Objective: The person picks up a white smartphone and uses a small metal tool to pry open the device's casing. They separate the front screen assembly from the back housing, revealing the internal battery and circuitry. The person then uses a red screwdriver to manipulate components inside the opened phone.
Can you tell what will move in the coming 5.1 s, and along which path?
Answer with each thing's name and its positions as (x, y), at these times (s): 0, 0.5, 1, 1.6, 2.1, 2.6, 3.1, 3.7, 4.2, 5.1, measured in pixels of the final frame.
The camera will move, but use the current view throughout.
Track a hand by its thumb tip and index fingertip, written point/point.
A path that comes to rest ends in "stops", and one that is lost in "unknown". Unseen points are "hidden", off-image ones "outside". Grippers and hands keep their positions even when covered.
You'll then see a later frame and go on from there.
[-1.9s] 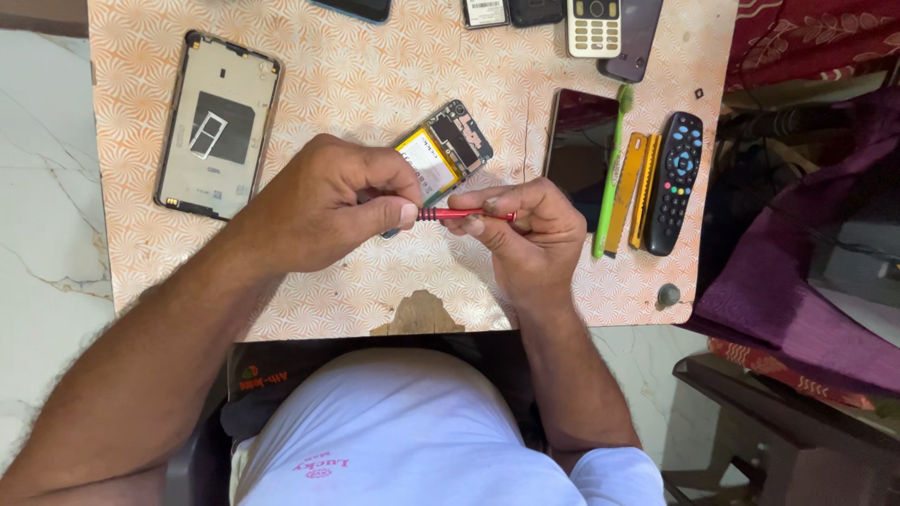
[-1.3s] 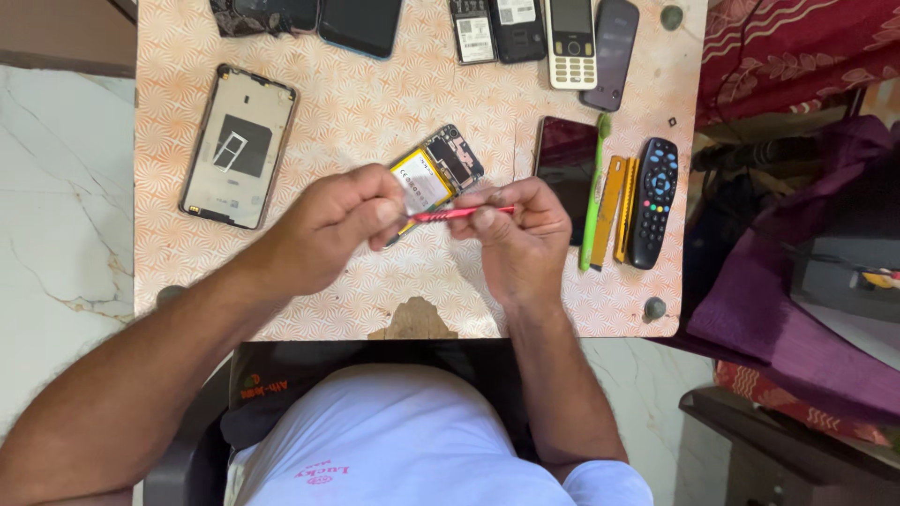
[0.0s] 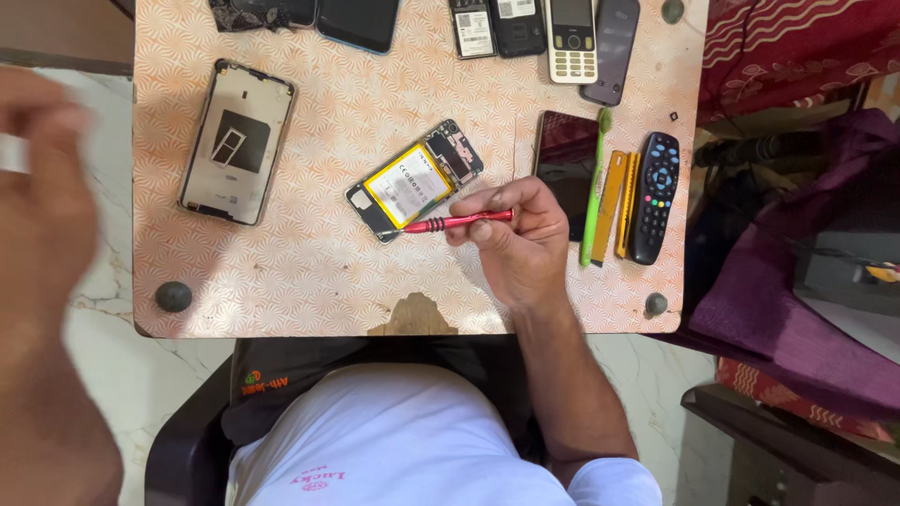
red precision screwdriver: (446, 224) (431, 229) (433, 228) (453, 214) (448, 222) (445, 226) (450, 218) (477, 208) (465, 211) (587, 202)
right hand: (481, 228)/(496, 204) (461, 238)/(484, 218) (467, 236)/(488, 224) (486, 225)/(507, 210) (486, 227)/(504, 212) (477, 223)/(493, 217) (489, 211)/(498, 208) (520, 196)/(515, 190) (508, 205)/(501, 200) (571, 221)/(583, 200)

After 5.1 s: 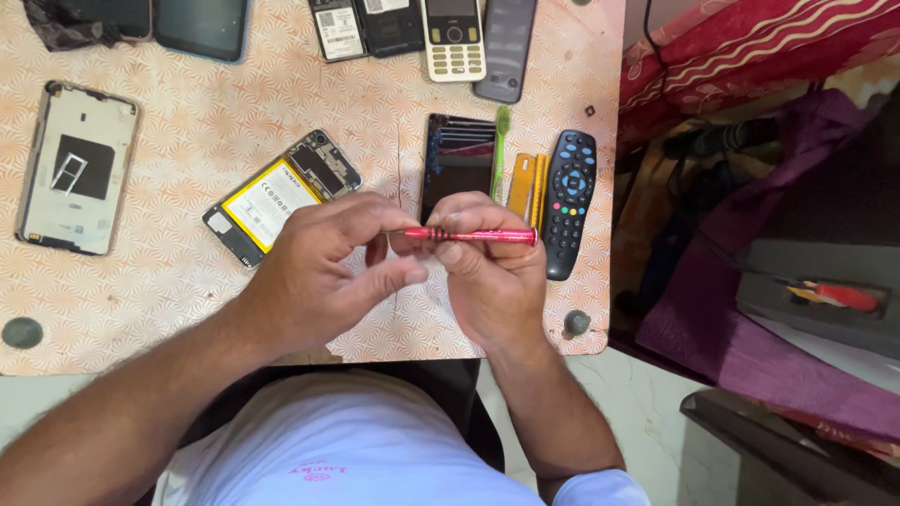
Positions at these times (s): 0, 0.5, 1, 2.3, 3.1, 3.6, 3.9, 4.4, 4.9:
red precision screwdriver: (458, 233) (392, 221) (281, 187) (376, 235) (489, 229) hidden hidden hidden (401, 257)
opened smartphone with yellow-edged battery: (281, 198) (281, 198) (281, 198) (285, 216) (245, 216) stops
left hand: (421, 270)/(418, 232) (308, 251)/(284, 243) (243, 211)/(210, 206) (288, 308)/(279, 242) (254, 285)/(243, 268) (241, 309)/(226, 292) (242, 310)/(227, 292) (229, 310)/(213, 294) (274, 286)/(268, 268)
right hand: (446, 254)/(457, 230) (395, 239)/(402, 209) (286, 200)/(292, 184) (372, 249)/(384, 169) (469, 247)/(471, 211) (725, 399)/(759, 386) (747, 419)/(767, 404) (730, 428)/(726, 402) (396, 262)/(394, 251)

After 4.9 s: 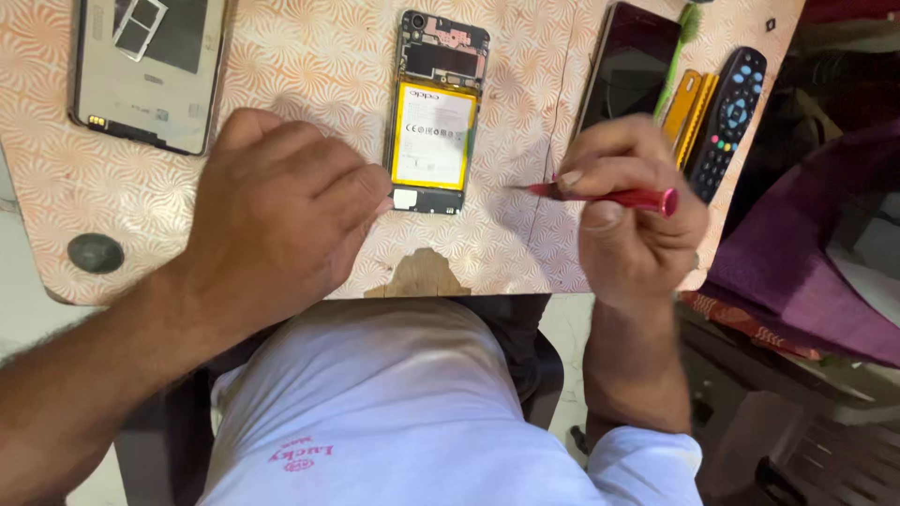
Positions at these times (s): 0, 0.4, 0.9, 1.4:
red precision screwdriver: (598, 195) (531, 185) (518, 191) (518, 188)
opened smartphone with yellow-edged battery: (437, 114) (434, 90) (428, 86) (424, 89)
left hand: (386, 202)/(389, 181) (385, 203)/(399, 141) (385, 203)/(392, 142) (387, 203)/(390, 143)
right hand: (601, 202)/(578, 185) (543, 186)/(603, 142) (534, 193)/(598, 170) (533, 191)/(594, 170)

